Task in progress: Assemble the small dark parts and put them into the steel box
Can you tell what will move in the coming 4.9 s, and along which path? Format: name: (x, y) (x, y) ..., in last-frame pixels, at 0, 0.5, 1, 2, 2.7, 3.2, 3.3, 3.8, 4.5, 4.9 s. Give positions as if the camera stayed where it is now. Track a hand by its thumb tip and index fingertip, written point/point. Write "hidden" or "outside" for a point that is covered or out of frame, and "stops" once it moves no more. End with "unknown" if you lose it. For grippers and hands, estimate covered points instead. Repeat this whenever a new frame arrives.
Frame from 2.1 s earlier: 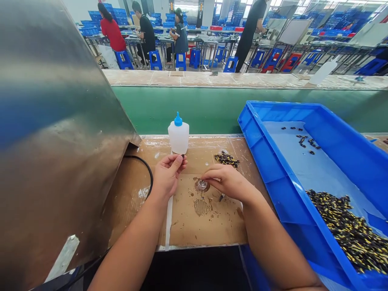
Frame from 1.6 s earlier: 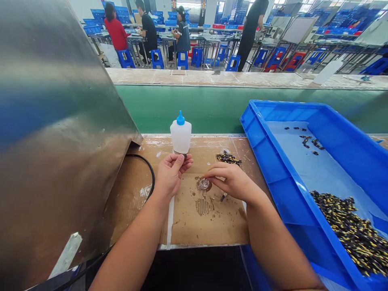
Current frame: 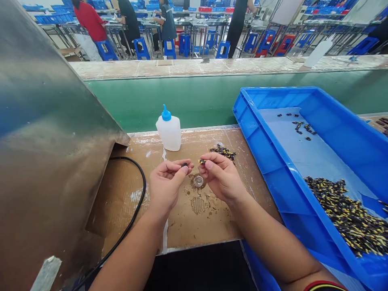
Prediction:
small black and yellow part: (202, 162) (209, 170) (210, 168) (199, 162) (198, 163) (194, 167) stops
left hand: (191, 166)/(182, 172) (186, 164)/(180, 164) (187, 164)/(181, 162) (191, 164)/(184, 165) (188, 166)/(183, 165) (189, 169)/(184, 169) (189, 169)/(184, 169) (191, 170)/(184, 168) (191, 170)/(187, 169) (191, 170)/(191, 169)
right hand: (205, 163)/(201, 159) (212, 169)/(206, 168) (214, 166)/(206, 169) (201, 164)/(200, 161) (201, 165)/(198, 162) (198, 170)/(193, 167) stops

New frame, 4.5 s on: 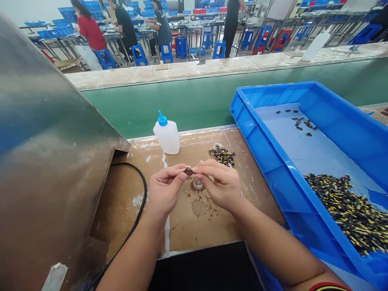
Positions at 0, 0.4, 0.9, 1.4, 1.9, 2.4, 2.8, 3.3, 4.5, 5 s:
small black and yellow part: (190, 172) (191, 171) (191, 168) (191, 169) (190, 169) (192, 172) (191, 171) (190, 171) (205, 164) (200, 179)
left hand: (188, 174)/(184, 173) (189, 174)/(188, 172) (188, 172)/(190, 168) (190, 175)/(192, 170) (188, 171)/(190, 170) (189, 171)/(190, 174) (189, 171)/(190, 172) (189, 176)/(193, 171) (186, 169)/(184, 173) (185, 170)/(186, 170)
right hand: (197, 176)/(191, 173) (196, 174)/(190, 173) (196, 171)/(192, 171) (196, 171)/(192, 171) (194, 173)/(189, 174) (194, 173)/(191, 176) (195, 173)/(192, 175) (195, 173)/(189, 174) (207, 166)/(204, 164) (205, 178)/(199, 180)

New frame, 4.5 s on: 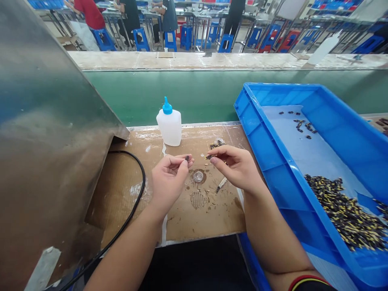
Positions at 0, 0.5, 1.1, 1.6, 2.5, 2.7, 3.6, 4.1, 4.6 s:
small dark brown plastic shell: (187, 158) (187, 156) (187, 157) (187, 157) (192, 164) (192, 164) (194, 164) stops
small black and yellow part: (209, 157) (202, 171) (197, 173) (200, 168) (198, 166) stops
left hand: (189, 160)/(187, 164) (188, 161)/(188, 161) (187, 162)/(188, 161) (188, 161)/(187, 161) (194, 166)/(188, 169) (194, 167)/(188, 169) (192, 167)/(193, 170) (193, 168)/(195, 169) (194, 171)/(197, 168)
right hand: (211, 158)/(208, 156) (207, 171)/(200, 173) (201, 174)/(196, 176) (205, 168)/(201, 169) (200, 170)/(198, 167) (201, 171)/(198, 167) (202, 169)/(198, 167) stops

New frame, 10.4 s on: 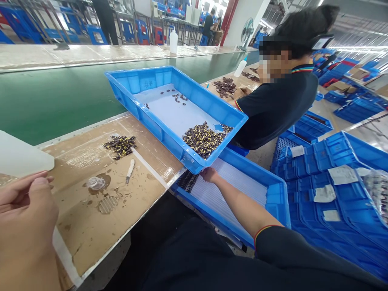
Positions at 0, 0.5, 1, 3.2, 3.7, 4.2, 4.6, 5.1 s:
small dark brown plastic shell: hidden hidden hidden hidden hidden hidden outside (42, 187)
right hand: (199, 175)/(202, 175) (192, 181)/(197, 183) (192, 188)/(201, 191) unknown

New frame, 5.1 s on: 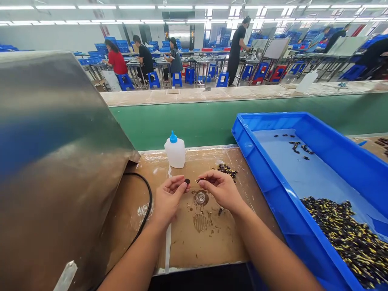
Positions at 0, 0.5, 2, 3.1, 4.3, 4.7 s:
small dark brown plastic shell: (187, 181) (184, 183) (186, 183) (186, 189) (189, 189) (191, 187)
small black and yellow part: (199, 180) (197, 188) (199, 195) (192, 191) stops
left hand: (188, 182)/(184, 177) (185, 183)/(188, 179) (187, 186)/(187, 186) (187, 192)/(183, 193) (190, 192)/(186, 193) (190, 191)/(187, 189)
right hand: (197, 183)/(198, 180) (198, 188)/(199, 189) (202, 195)/(198, 197) (195, 195)/(194, 192) (195, 194)/(193, 193) (194, 192)/(195, 193)

